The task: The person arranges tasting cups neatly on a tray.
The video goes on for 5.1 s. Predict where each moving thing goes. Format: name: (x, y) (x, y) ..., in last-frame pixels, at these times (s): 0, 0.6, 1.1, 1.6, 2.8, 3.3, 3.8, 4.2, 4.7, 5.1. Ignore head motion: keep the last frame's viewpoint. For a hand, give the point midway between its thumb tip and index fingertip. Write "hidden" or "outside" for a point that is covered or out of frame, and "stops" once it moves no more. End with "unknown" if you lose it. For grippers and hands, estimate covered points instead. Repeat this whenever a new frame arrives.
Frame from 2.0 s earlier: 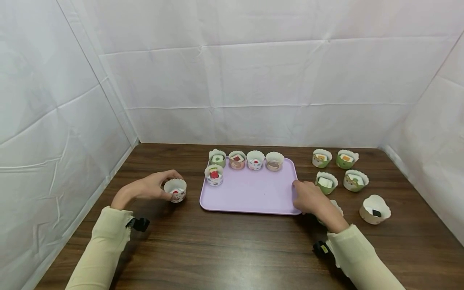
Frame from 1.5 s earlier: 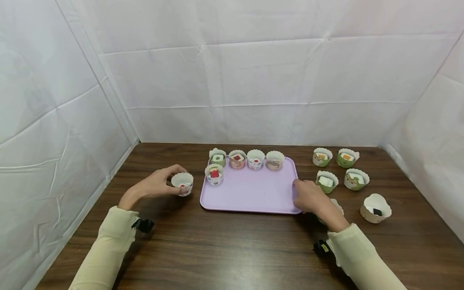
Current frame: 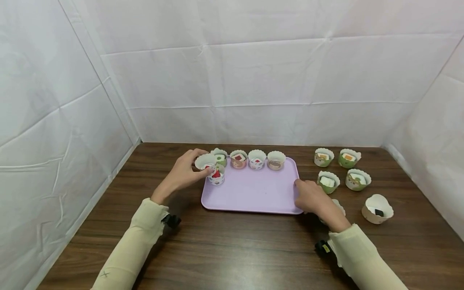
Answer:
white patterned paper cup with red-dot sushi: (206, 164) (225, 161) (237, 166) (237, 172) stops
left hand: (213, 162) (232, 159) (242, 163) (242, 170) (224, 158) (211, 174) (212, 181) stops
right hand: (298, 192) (298, 191) (297, 191) (298, 191) (297, 191) (297, 191) (297, 191) (298, 190) (301, 180) (325, 172)

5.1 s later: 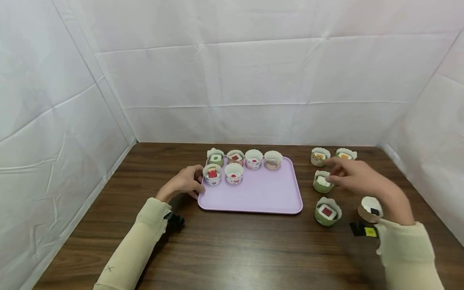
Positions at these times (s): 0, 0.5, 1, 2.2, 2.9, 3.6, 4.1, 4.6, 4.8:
beige paper cup with black-and-white sushi: (370, 209) (370, 209) (370, 209) (372, 207) (372, 197) (357, 181) (334, 175) (305, 171) (292, 170)
right hand: (321, 172) (373, 177) (378, 200) (370, 203) (371, 194) (354, 180) (333, 174) (303, 170) (291, 169)

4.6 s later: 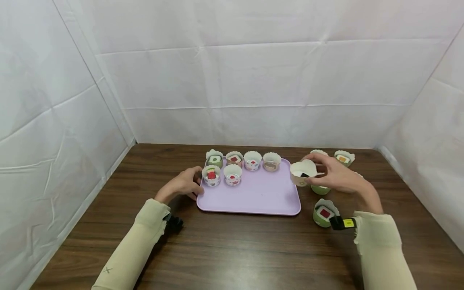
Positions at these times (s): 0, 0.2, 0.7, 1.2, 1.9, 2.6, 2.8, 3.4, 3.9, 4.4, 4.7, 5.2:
beige paper cup with black-and-white sushi: (303, 172) (291, 171) (267, 164) (258, 168) (255, 175) stops
right hand: (302, 172) (290, 170) (268, 162) (259, 167) (256, 172) (254, 173) (254, 173) (254, 173) (260, 174) (270, 163) (279, 173) (298, 187)

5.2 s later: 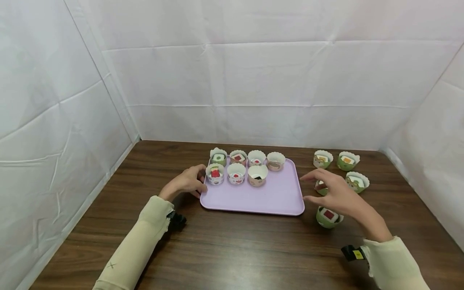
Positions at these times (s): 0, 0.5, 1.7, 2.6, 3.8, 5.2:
green paper cup with red-square sushi: (329, 215) (329, 215) (329, 213) (329, 207) (323, 196) (288, 173)
right hand: (302, 188) (316, 200) (327, 212) (324, 204) (319, 194) (287, 172)

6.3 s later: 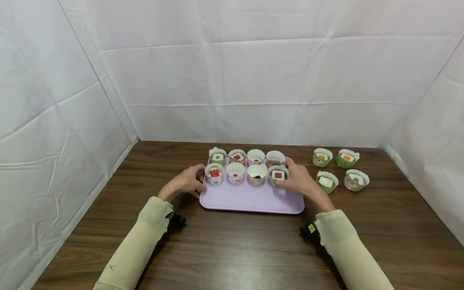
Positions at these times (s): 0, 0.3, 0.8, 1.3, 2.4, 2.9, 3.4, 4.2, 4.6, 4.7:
right hand: (278, 173) (279, 173) (278, 173) (278, 173) (315, 159) (349, 160) (350, 168) (351, 172) stops

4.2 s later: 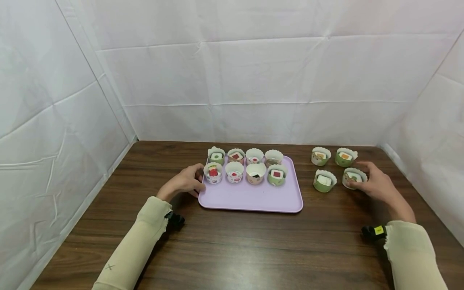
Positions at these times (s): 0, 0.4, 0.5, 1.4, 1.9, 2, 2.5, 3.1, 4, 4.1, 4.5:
green cartoon paper cup with green-dot sushi: (354, 179) (355, 178) (355, 178) (356, 177) (358, 177) (357, 174) (352, 168) (343, 165) (314, 171) (312, 172) (302, 176)
right hand: (349, 170) (349, 172) (350, 173) (351, 173) (353, 172) (353, 170) (347, 163) (337, 161) (310, 168) (308, 169) (297, 174)

